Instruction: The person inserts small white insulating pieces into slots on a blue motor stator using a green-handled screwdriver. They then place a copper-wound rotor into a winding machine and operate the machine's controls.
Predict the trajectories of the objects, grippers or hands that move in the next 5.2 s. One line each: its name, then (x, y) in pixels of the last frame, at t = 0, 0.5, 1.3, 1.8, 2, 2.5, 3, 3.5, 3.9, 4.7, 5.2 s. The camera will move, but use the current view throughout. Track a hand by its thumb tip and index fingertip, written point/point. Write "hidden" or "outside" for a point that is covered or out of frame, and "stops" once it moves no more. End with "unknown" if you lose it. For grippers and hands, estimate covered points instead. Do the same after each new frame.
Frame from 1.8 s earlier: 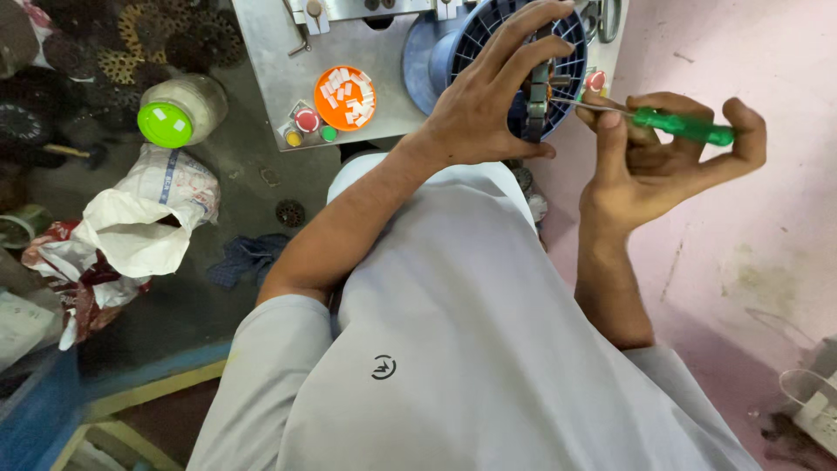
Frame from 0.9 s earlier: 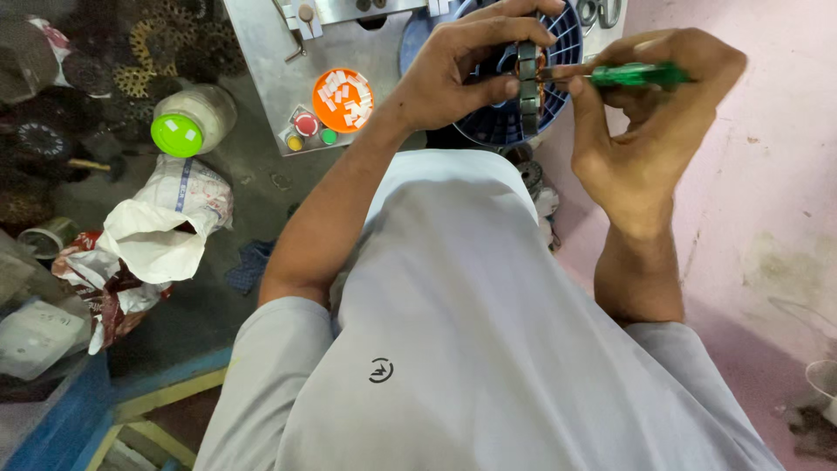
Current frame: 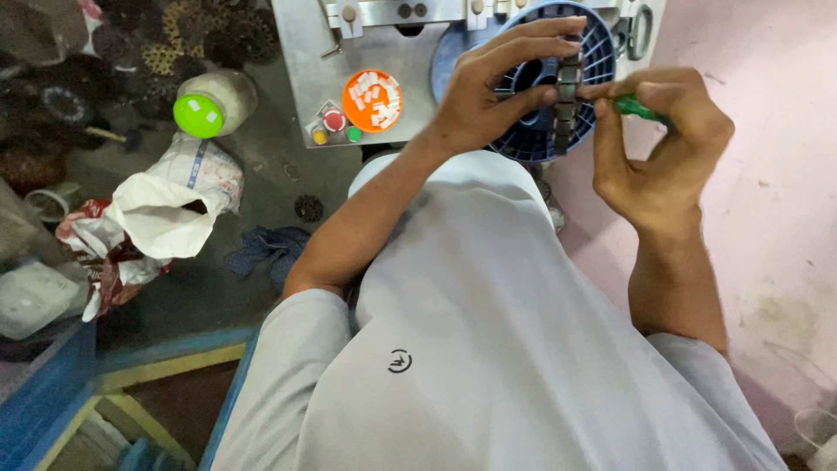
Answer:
green-handled screwdriver: (633, 106) (688, 129) (670, 144) (560, 145) (576, 150) (571, 166) (618, 139) (607, 139) (599, 140) (604, 111) (638, 90)
dark stator with inner copper coils: (568, 102) (588, 79) (588, 79) (588, 79) (588, 79) (588, 79) (559, 93) (546, 106) (542, 100) (543, 110) (556, 104)
small white insulating piece: hidden hidden hidden (506, 113) (524, 113) (525, 132) (575, 108) (563, 101) (559, 103) hidden hidden
left hand: (558, 96)/(571, 48) (379, 86)/(377, 81) (377, 69)/(373, 64) (496, 107)/(505, 92) (515, 114)/(514, 98) (512, 133)/(513, 128) (532, 115)/(530, 73) (540, 119)/(562, 74) (531, 120)/(560, 76) (544, 113)/(560, 84) (550, 120)/(579, 62)
right hand: (604, 98)/(640, 94) (648, 123)/(756, 114) (631, 124)/(701, 95) (502, 127)/(523, 112) (529, 120)/(547, 112) (535, 139)/(544, 130) (584, 113)/(596, 107) (569, 112)/(580, 99) (563, 109)/(575, 105) (559, 110)/(565, 99) (578, 103)/(591, 92)

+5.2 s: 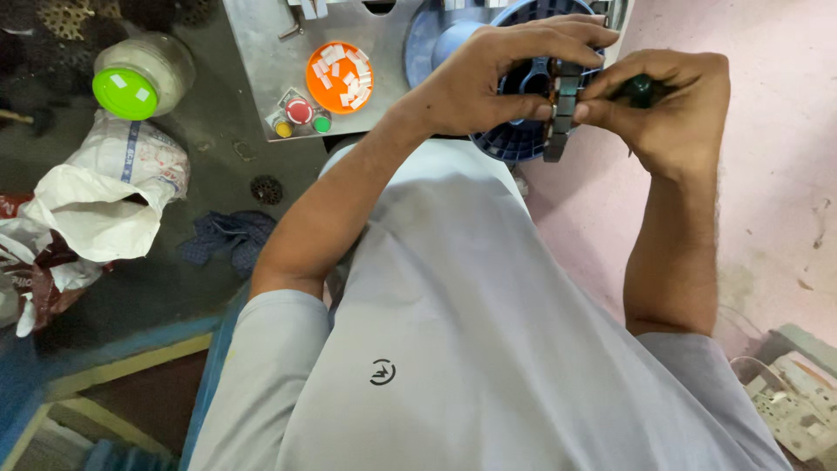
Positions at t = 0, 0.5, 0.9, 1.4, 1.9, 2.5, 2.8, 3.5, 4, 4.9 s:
green-handled screwdriver: (640, 94) (619, 119) (591, 74) (567, 36) (552, 37) stops
dark stator with inner copper coils: (562, 107) (567, 102) (563, 95) (580, 90) (566, 78) (543, 73) stops
left hand: (553, 122)/(587, 65) (545, 108)/(600, 39) (533, 108)/(536, 48) (530, 123)/(546, 99) (527, 123)/(536, 93) (519, 151)/(520, 141) (514, 180)/(511, 166) (386, 325)/(451, 189) outside outside
right hand: (577, 103)/(590, 93) (595, 110)/(612, 93) (546, 75)/(574, 35) (561, 42)/(573, 19) (630, 22)/(641, 2) (639, 111)/(653, 93) (664, 114)/(697, 88) (410, 308)/(377, 259) outside outside

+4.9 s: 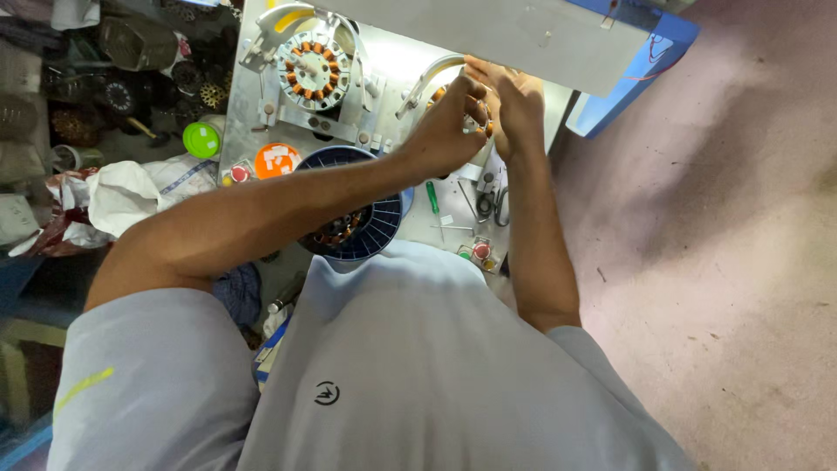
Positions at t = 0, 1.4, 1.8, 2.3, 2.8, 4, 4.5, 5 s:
metal hex key: (467, 200) (467, 200) (467, 200) (467, 200) (467, 200) (483, 226) (500, 182) (501, 173)
left hand: (479, 136)/(479, 97) (479, 260)/(506, 232) (485, 261)/(494, 247) (492, 261)/(495, 269) (442, 298)/(451, 288) (482, 183)/(486, 179) (481, 157)/(481, 150) (479, 160)/(478, 151)
right hand: (490, 68)/(481, 53) (502, 224)/(506, 216) (518, 222)/(510, 217) (547, 253)/(532, 262) (478, 235)/(478, 228) (487, 218)/(489, 220) (497, 190)/(494, 186) (504, 182)/(496, 193)

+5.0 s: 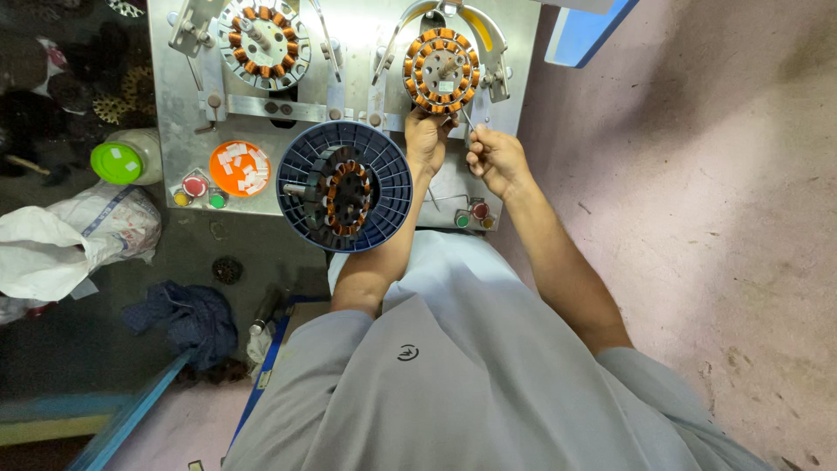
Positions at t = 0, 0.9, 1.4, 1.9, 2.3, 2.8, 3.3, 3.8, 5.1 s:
fully wound copper stator: (441, 69) (441, 69) (441, 69) (441, 69) (441, 69) (441, 69) (399, 64) (305, 223) (271, 114)
metal hex key: (467, 120) (480, 111) (481, 106) (469, 119) (469, 168) (445, 173) stops
left hand: (447, 110)/(445, 100) (453, 117)/(447, 95) (454, 118)/(450, 97) (452, 117)/(444, 98) (452, 156)/(436, 131) (429, 265)/(436, 232) (326, 308)/(349, 281) (92, 292)/(128, 273) (176, 104)/(181, 91)
right hand: (480, 125)/(475, 139) (490, 110)/(489, 127) (490, 111)/(495, 121) (463, 132)/(471, 128) (465, 177)/(469, 174) (444, 110)/(466, 94) (400, 43)/(400, 54) (296, 315)/(301, 309) (267, 117)/(271, 120)

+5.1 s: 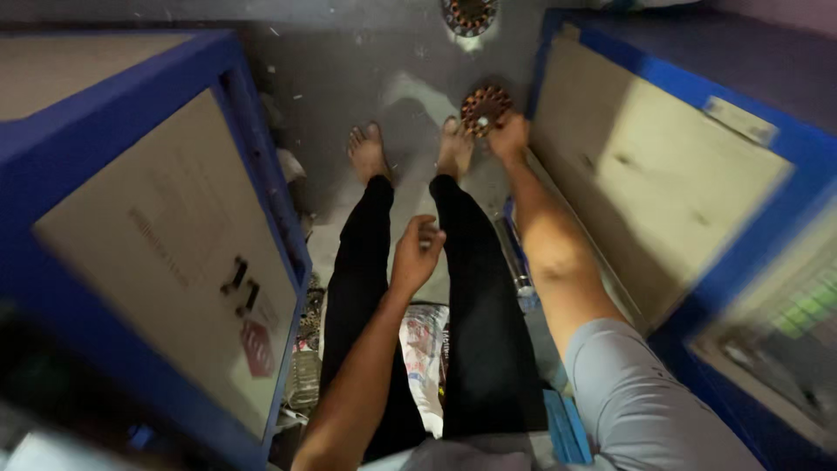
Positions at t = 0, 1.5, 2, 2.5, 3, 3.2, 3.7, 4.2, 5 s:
dark stator with white slot liners: (468, 13) outside hidden hidden outside hidden hidden hidden outside

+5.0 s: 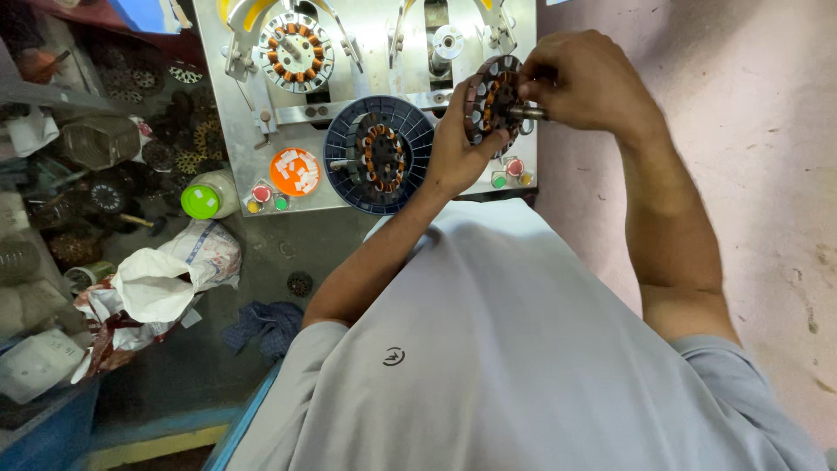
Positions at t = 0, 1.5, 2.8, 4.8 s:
dark stator with white slot liners: (494, 105) (511, 58) (491, 59) (483, 75)
left hand: (502, 137)/(481, 83) (505, 101)/(485, 40) (491, 93)/(451, 51) (487, 96)/(465, 55)
right hand: (524, 93)/(526, 82) (533, 70)/(536, 39) (519, 77)/(524, 73) unknown

